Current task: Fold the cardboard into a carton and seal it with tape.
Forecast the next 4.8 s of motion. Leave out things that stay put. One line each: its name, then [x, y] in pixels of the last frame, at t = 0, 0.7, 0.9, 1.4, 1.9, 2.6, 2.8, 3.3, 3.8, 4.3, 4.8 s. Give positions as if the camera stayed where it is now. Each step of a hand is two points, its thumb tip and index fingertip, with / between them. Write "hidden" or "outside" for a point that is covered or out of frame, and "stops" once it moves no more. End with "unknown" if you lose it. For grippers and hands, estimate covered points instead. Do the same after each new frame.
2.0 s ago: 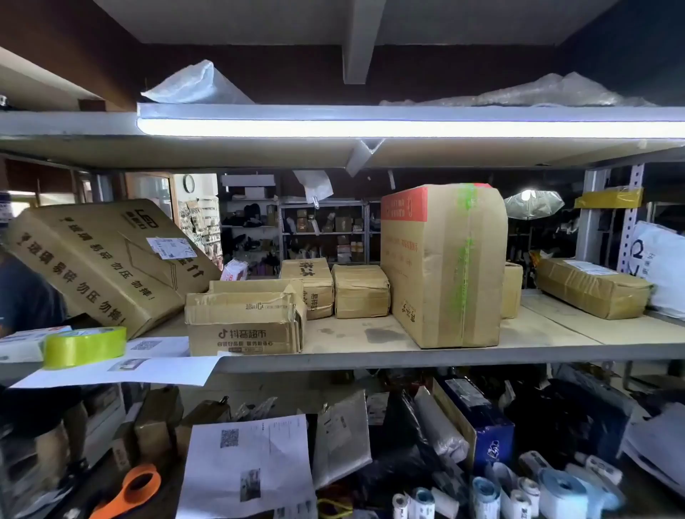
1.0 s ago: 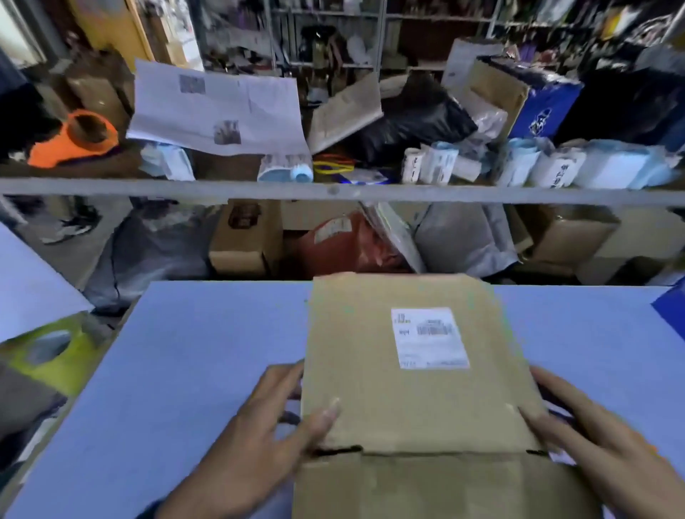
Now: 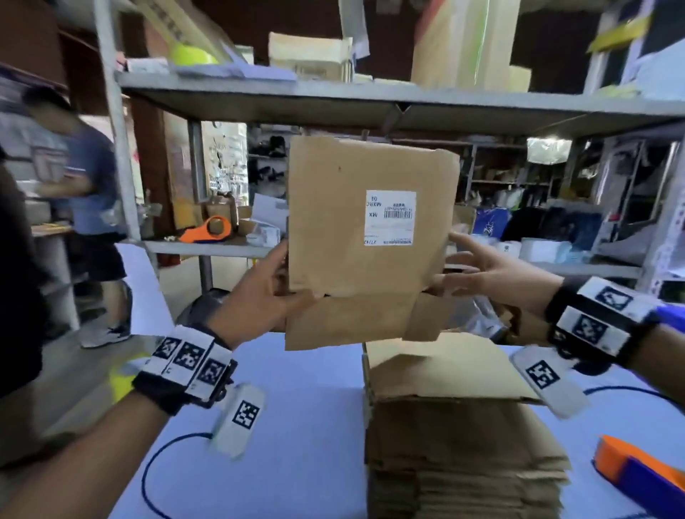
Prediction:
brown carton with white label: [369, 241] [259, 355] [245, 390] [240, 409] [232, 406] [234, 404] [234, 404] [237, 406] [250, 400] [252, 402] [256, 426]
left hand: [318, 291]/[318, 242] [158, 357]/[191, 330] [157, 389]/[188, 359] [158, 366]/[157, 335] [167, 363]/[167, 328] [151, 347]/[168, 321] [158, 353]/[173, 334] [177, 356]/[191, 350] [180, 366]/[197, 353] [220, 371]/[209, 365] [220, 397]/[222, 371]
right hand: [434, 282]/[427, 233] [321, 323]/[325, 275] [300, 360]/[301, 340] [276, 379]/[305, 335] [283, 365]/[279, 346] [309, 352]/[276, 361] [314, 369]/[278, 369] [321, 376]/[296, 353] [308, 378]/[304, 335] [290, 359]/[313, 336] [296, 391]/[296, 374]

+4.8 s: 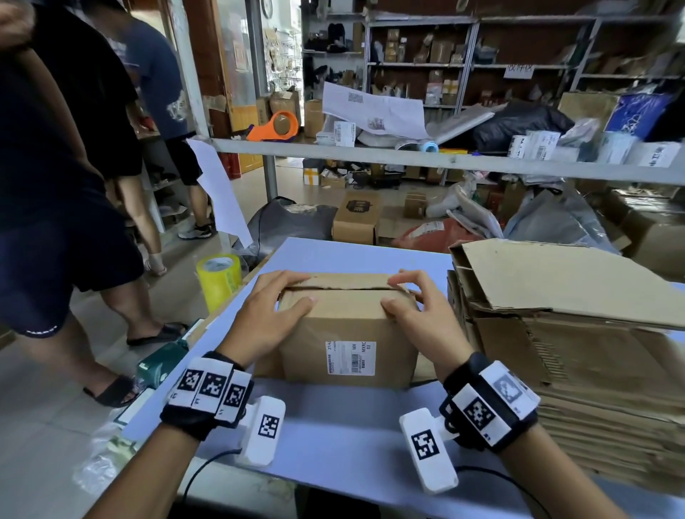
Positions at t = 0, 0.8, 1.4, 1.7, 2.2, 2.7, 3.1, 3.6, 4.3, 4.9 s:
brown carton with white label: [347, 329] [341, 332] [354, 333] [350, 338] [348, 341] [352, 341] [354, 344] [354, 337] [350, 344] [344, 331]
blue and orange tape dispenser: hidden hidden hidden outside outside outside outside [350, 258] stops
left hand: [309, 298]/[310, 273] [370, 314]/[356, 280] [407, 336]/[353, 300] [421, 336]/[366, 293] [417, 334]/[365, 301] [417, 335]/[365, 301] [403, 328]/[366, 313] [320, 301]/[320, 286] [268, 245]/[311, 279] [286, 218]/[306, 251]
right hand: [388, 299]/[389, 282] [386, 297]/[387, 276] outside outside outside outside outside [356, 232]/[359, 247] [344, 212]/[348, 246] [338, 216]/[341, 241]

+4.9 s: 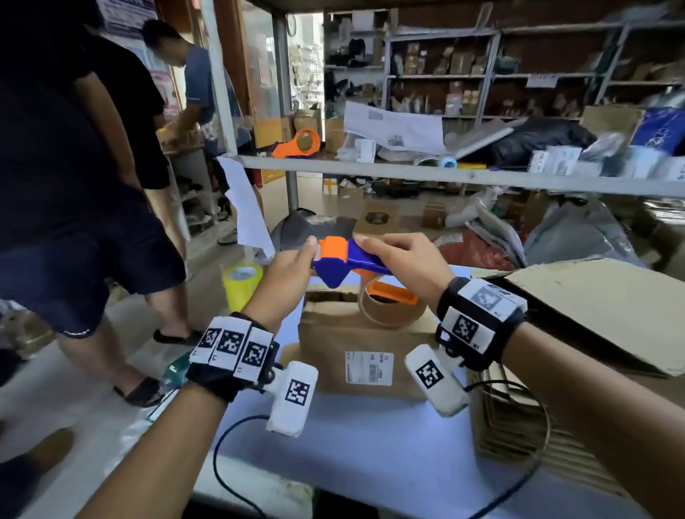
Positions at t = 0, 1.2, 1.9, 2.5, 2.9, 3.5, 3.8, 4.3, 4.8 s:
blue and orange tape dispenser: [369, 276] [381, 266] [396, 253] [391, 255] [382, 264] [389, 270] stops
left hand: [311, 235]/[328, 266] [276, 256]/[283, 289] [306, 284]/[273, 287] [314, 310]/[282, 300] [314, 311]/[280, 300] [295, 315]/[295, 327] [306, 326]/[312, 331] [320, 291]/[329, 298] [314, 292]/[325, 291]
right hand: [359, 234]/[361, 257] [364, 228]/[381, 254] [383, 214]/[389, 238] [380, 217]/[385, 241] [372, 226]/[379, 249] [380, 235]/[389, 261] [379, 235]/[387, 260] [380, 236]/[388, 262] [374, 234]/[388, 262]

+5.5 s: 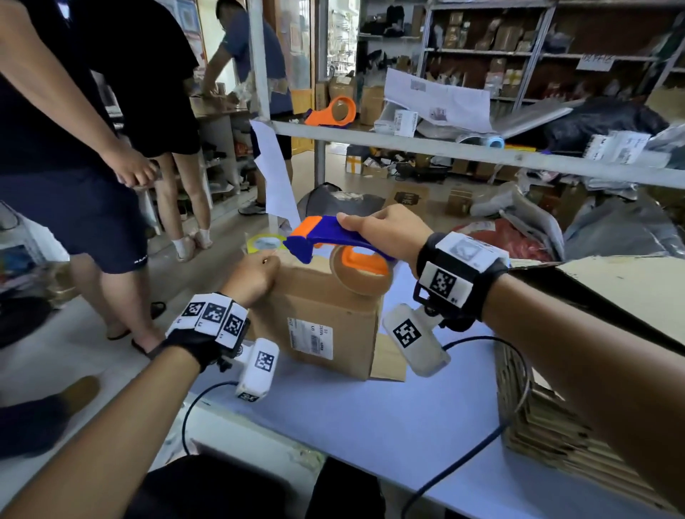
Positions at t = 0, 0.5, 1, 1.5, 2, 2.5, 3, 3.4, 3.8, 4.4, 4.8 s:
brown carton with white label: [318, 318] [322, 320] [324, 316] [328, 321] [344, 335] [346, 343] [355, 332] stops
blue and orange tape dispenser: [342, 249] [359, 256] [422, 273] [479, 315] [483, 385] [498, 378] [494, 383] [501, 440] [468, 398] [477, 414] [472, 380]
left hand: [278, 258]/[273, 274] [277, 260]/[278, 273] [278, 258]/[282, 272] [287, 257]/[292, 263] [324, 250]/[322, 253] [359, 295]/[376, 274] [361, 281]/[381, 264] [368, 287]/[385, 264] [377, 294]/[391, 268] [377, 294]/[394, 274] [398, 315]/[388, 282]
right hand: [336, 212]/[365, 242] [345, 219]/[378, 237] [396, 236]/[436, 246] [443, 263]/[473, 290] [453, 316]/[453, 331] [459, 300]/[455, 311] [461, 305]/[460, 318] [469, 366]/[470, 373] [431, 329]/[435, 344] [436, 351]/[445, 361] [450, 376]/[447, 346]

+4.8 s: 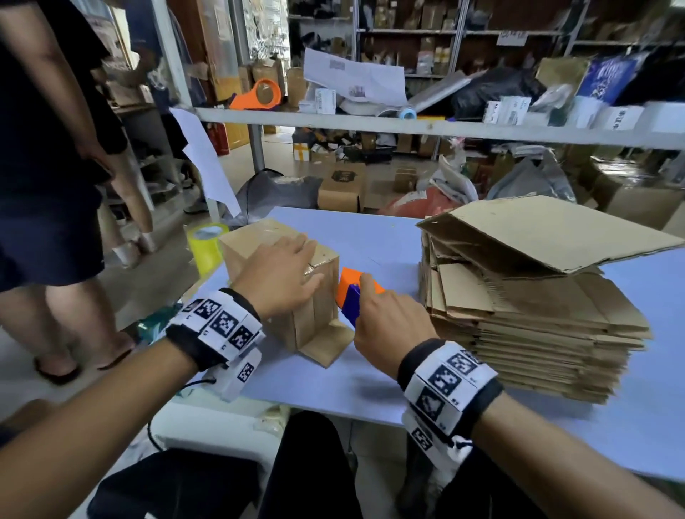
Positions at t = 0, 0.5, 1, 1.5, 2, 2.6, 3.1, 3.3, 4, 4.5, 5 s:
brown carton with white label: [286, 289] [281, 285] [272, 285] [273, 279] [275, 256] [274, 261] [269, 256] [274, 250] [276, 211] [277, 192] [278, 188]
blue and orange tape dispenser: [361, 301] [361, 315] [360, 298] [379, 324] stops
left hand: [322, 272]/[313, 245] [314, 286]/[308, 241] [294, 272]/[313, 240] [263, 265]/[268, 234] [259, 282]/[243, 215] [270, 282]/[274, 240] [261, 272]/[239, 249] [263, 247]/[238, 255] [262, 216]/[253, 170] [265, 217]/[253, 211] [270, 217]/[257, 210]
right hand: [367, 315]/[363, 291] [362, 340]/[352, 308] [358, 334]/[345, 295] [325, 302]/[338, 306] [308, 241]/[296, 229] [275, 243]/[288, 251] [286, 229]/[284, 200] [308, 226]/[296, 221] [293, 207]/[303, 163] [274, 209]/[284, 216] [278, 219]/[286, 220]

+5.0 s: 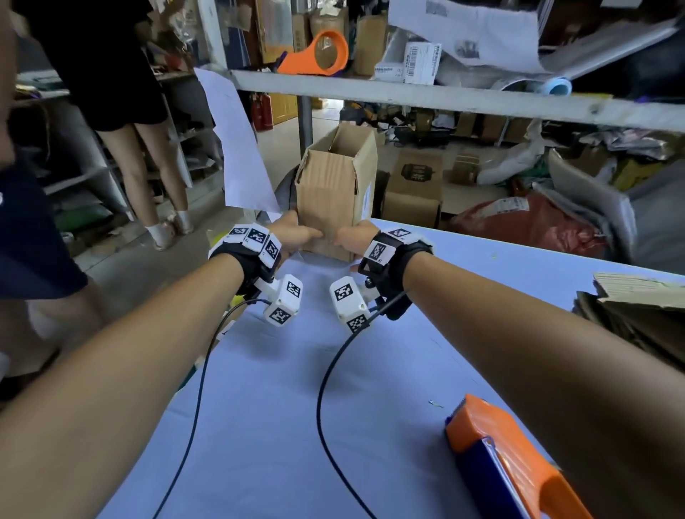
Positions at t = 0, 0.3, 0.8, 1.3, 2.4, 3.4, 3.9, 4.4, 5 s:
plain flattened cardboard box: [642, 291] [642, 291] [642, 291] [642, 291] outside [357, 358] [361, 390] stops
left hand: [322, 232]/[304, 219] [325, 236]/[306, 222] [316, 231]/[316, 218] outside outside [326, 417]/[303, 342] outside outside outside
right hand: [333, 238]/[342, 236] [335, 238]/[346, 237] [343, 213]/[368, 201] unknown

